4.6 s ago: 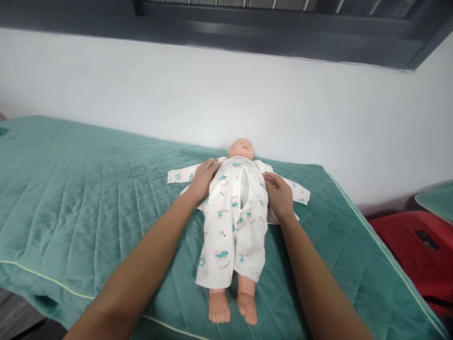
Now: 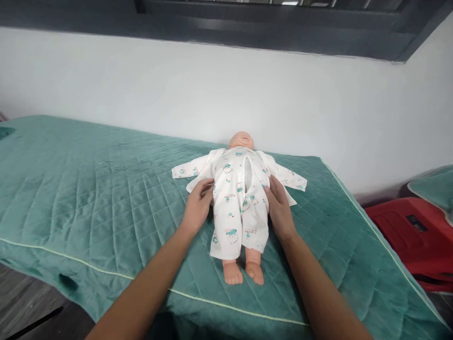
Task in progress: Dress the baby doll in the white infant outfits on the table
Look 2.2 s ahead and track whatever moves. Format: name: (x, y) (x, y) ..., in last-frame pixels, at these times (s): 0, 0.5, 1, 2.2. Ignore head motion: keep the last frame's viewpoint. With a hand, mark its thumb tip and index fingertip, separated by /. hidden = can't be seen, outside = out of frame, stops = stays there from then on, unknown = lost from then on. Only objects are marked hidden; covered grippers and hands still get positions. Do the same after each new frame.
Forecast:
white printed infant pants: (239, 204) (241, 207) (245, 217) (242, 218)
left hand: (215, 187)/(216, 180) (217, 258)/(225, 250) (220, 277)/(228, 273) (246, 281)/(254, 273)
right hand: (265, 187)/(268, 175) (262, 259)/(259, 245) (270, 266)/(263, 267) (277, 288)/(270, 291)

